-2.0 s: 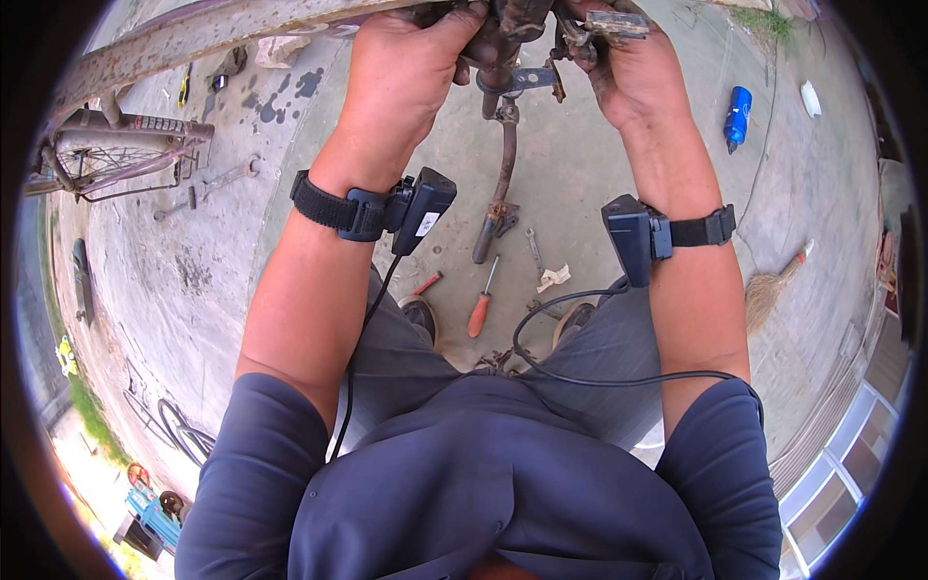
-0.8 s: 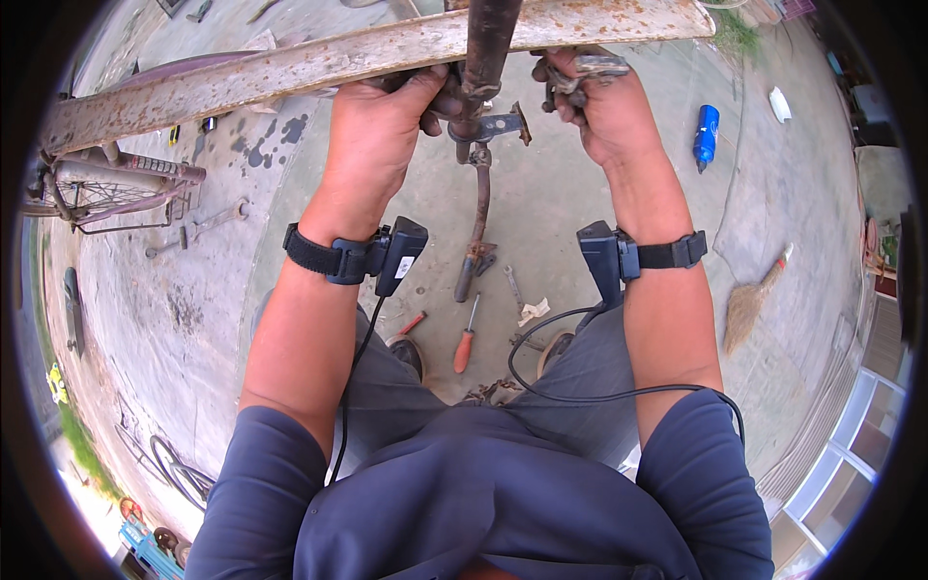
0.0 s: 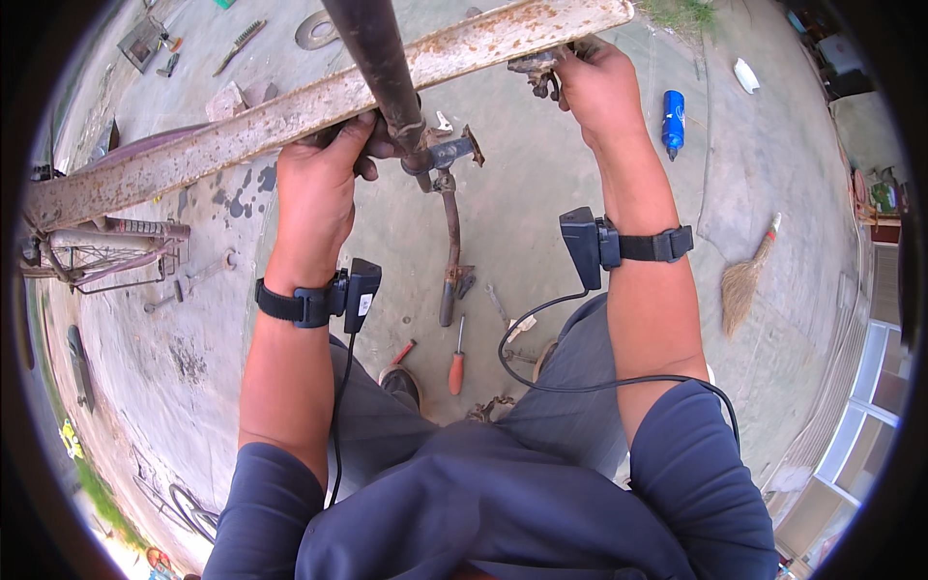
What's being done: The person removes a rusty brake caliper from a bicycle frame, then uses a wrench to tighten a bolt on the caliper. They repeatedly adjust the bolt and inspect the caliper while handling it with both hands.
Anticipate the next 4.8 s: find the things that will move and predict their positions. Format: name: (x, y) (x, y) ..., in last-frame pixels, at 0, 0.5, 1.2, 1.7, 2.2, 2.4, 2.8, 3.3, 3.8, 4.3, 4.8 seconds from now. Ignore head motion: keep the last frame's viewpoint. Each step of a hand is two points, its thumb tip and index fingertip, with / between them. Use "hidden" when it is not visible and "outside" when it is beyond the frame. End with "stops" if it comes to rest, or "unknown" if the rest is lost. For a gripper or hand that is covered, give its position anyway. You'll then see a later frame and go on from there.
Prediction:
rusty brake caliper: (542, 70) (577, 47) (649, 24) (671, 27) (719, 94) (773, 188) (794, 532) (789, 557) outside outside outside
left hand: (370, 113)/(375, 98) (359, 107)/(367, 97) (339, 100)/(348, 89) (318, 99)/(327, 93) (308, 177)/(311, 170) (379, 281)/(386, 266) (790, 481)/(772, 456) unknown
right hand: (548, 50)/(541, 53) (581, 20)/(571, 26) outside/(631, 9) (680, 14)/(656, 12) (730, 83)/(701, 73) (782, 181)/(754, 166) (803, 528)/(794, 511) (797, 552)/(790, 540) outside outside unknown

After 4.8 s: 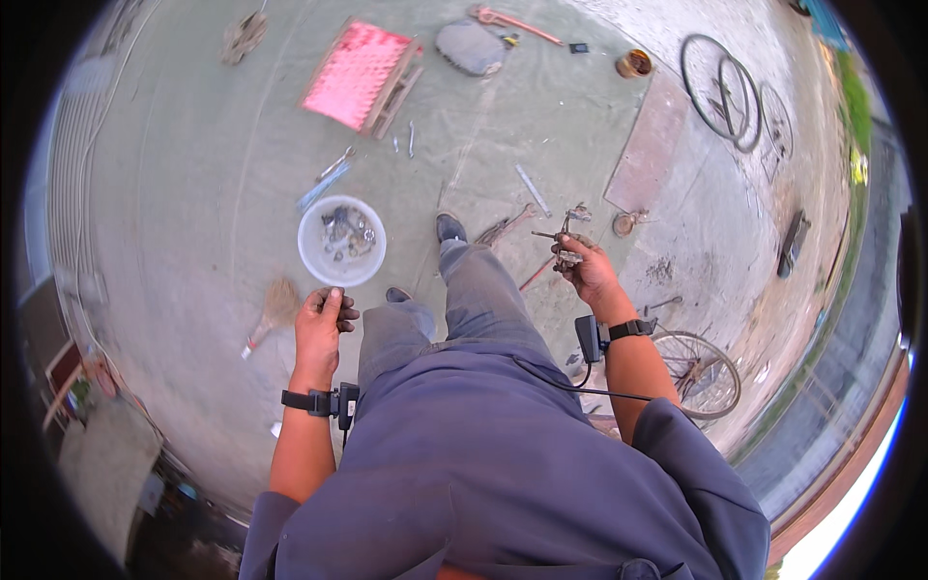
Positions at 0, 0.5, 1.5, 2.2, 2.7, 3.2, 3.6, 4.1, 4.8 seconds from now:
rusty brake caliper: (567, 241) (648, 282) (650, 71) (634, 58) (636, 59) (653, 62) (699, 48) (737, 47) (749, 53)
small metal nut: hidden hidden hidden hidden hidden hidden hidden outside (750, 32)
left hand: (335, 290)/(342, 292) (415, 190)/(411, 199) (455, 10)/(449, 19) (542, 42)/(539, 49) (556, 46)/(552, 53) (571, 39)/(566, 46) (633, 3)/(624, 7) (716, 1)/outside (752, 32)/(746, 28)
right hand: (567, 237)/(560, 237) (651, 275)/(645, 275) (655, 69)/(657, 74) (641, 60)/(643, 59) (641, 61)/(644, 63) (653, 59)/(650, 61) (703, 46)/(695, 45) (740, 44)/(731, 38) (752, 49)/(742, 44)

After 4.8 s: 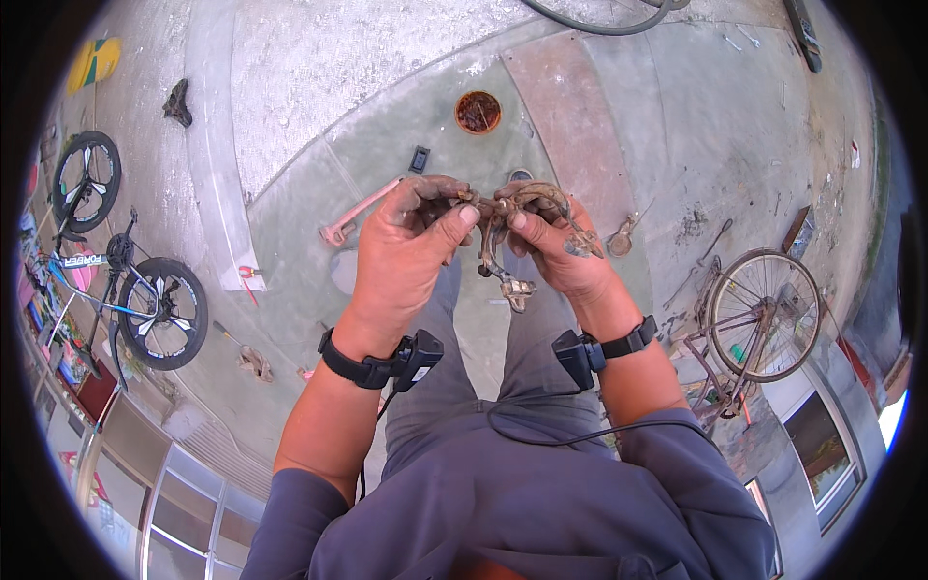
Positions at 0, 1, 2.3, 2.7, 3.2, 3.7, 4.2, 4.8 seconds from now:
rusty brake caliper: (519, 225) (609, 227) (566, 221) (542, 150) (522, 118) (517, 116) (538, 122) (593, 152)
small metal nut: (470, 200) (570, 205) hidden hidden hidden hidden hidden (434, 211)
left hand: (469, 210)/(461, 187) (567, 213)/(554, 189) (537, 225)/(529, 220) (479, 267)/(475, 269) (483, 263)/(481, 265) (482, 257)/(482, 259) (466, 257)/(466, 258) (425, 219)/(440, 198)
right hand: (514, 213)/(500, 192) (606, 220)/(587, 191) (553, 209)/(546, 198) (541, 141)/(545, 134) (522, 112)/(526, 105) (520, 113)/(527, 107) (529, 116)/(531, 119) (585, 135)/(564, 136)

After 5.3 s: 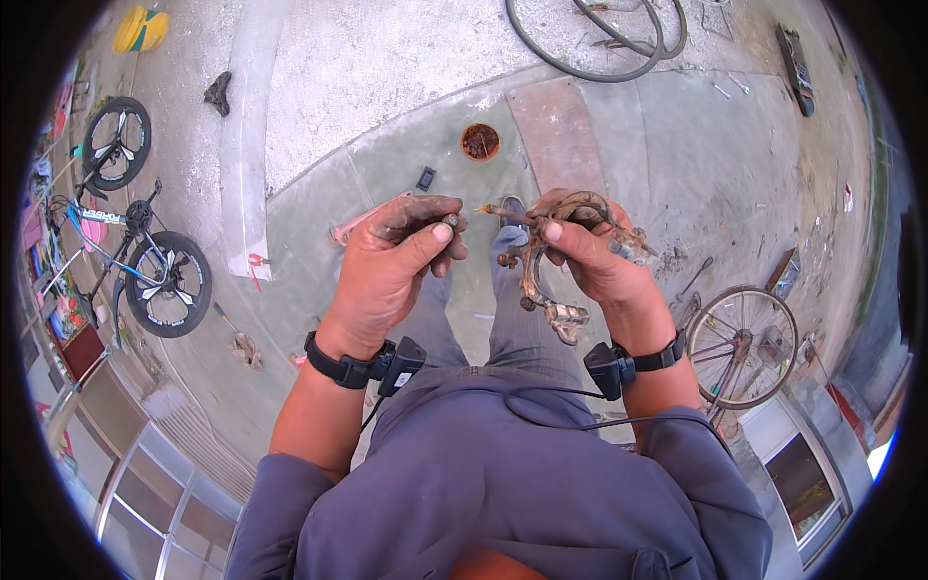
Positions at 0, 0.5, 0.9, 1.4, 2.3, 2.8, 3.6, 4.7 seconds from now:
rusty brake caliper: (558, 239) (638, 337) (658, 385) (645, 438) (638, 479) (636, 484) (635, 498) (640, 488)
small metal nut: (451, 220) (522, 296) (556, 332) (563, 352) (542, 382) (524, 398) (530, 425) (525, 433)
left hand: (441, 227)/(453, 202) (503, 311)/(513, 276) (542, 349)/(549, 311) (544, 366)/(552, 336) (535, 414)/(537, 364) (525, 422)/(521, 391) (522, 446)/(514, 419) (519, 442)/(515, 434)
right hand: (551, 227)/(537, 218) (618, 330)/(619, 298) (633, 370)/(658, 341) (643, 408)/(676, 405) (639, 442)/(675, 460) (637, 448)/(667, 472) (638, 461)/(661, 477) (633, 461)/(657, 461)

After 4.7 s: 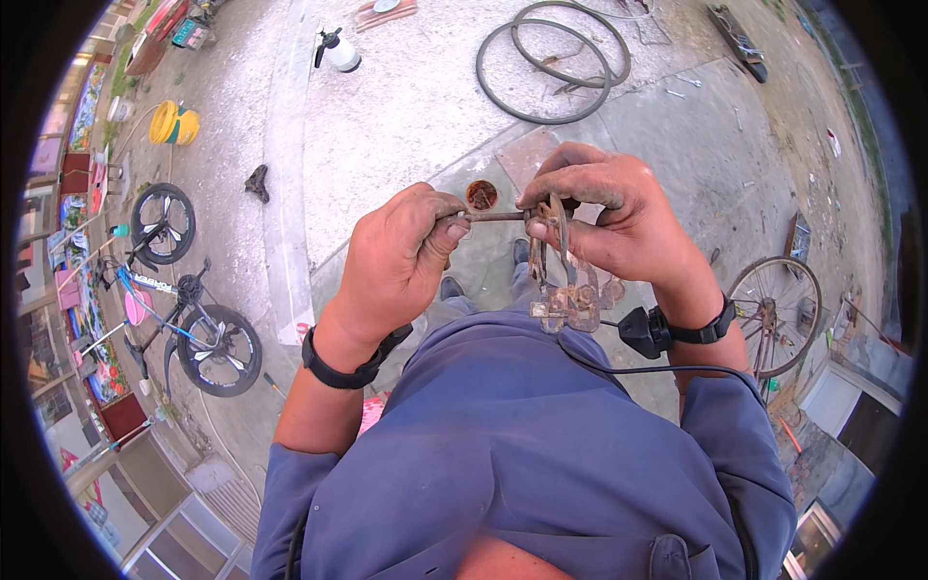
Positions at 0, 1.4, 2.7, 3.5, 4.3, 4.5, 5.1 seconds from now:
rusty brake caliper: (555, 254) (559, 243) (558, 268) (550, 270) (588, 302) (642, 279) (724, 288)
small metal nut: (464, 217) (468, 230) hidden (470, 232) (532, 254) (590, 234) hidden
left hand: (465, 228)/(459, 217) (467, 241)/(464, 224) (471, 223)/(479, 245) (467, 244)/(468, 230) (527, 256)/(527, 252) (591, 239)/(586, 237) (701, 219)/(683, 238)
right hand: (540, 236)/(530, 204) (532, 234)/(528, 220) (555, 248)/(540, 220) (544, 250)/(531, 220) (588, 288)/(589, 260) (641, 267)/(643, 242) (723, 281)/(734, 259)

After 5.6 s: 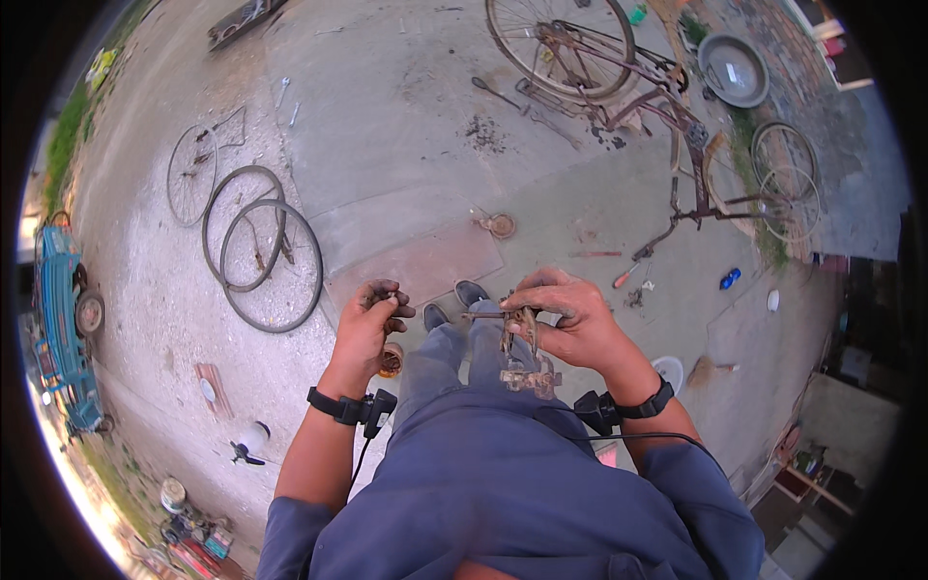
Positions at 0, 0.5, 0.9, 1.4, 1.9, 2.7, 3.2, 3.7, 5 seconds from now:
rusty brake caliper: (522, 345) (588, 349) (674, 366) (671, 335) (640, 255) outside outside outside outside
left hand: (393, 300)/(395, 287) (427, 261)/(436, 259) (588, 304)/(588, 305) (506, 230)/(497, 222) (406, 227)/(397, 224) (248, 200)/(254, 205) (218, 157)/(224, 167) (179, 105)/(182, 114) (177, 71)/(179, 79)
right hand: (512, 330)/(506, 304) (590, 336)/(589, 315) (673, 351)/(682, 331) (671, 329)/(680, 308) (645, 254)/(646, 230) outside outside outside outside

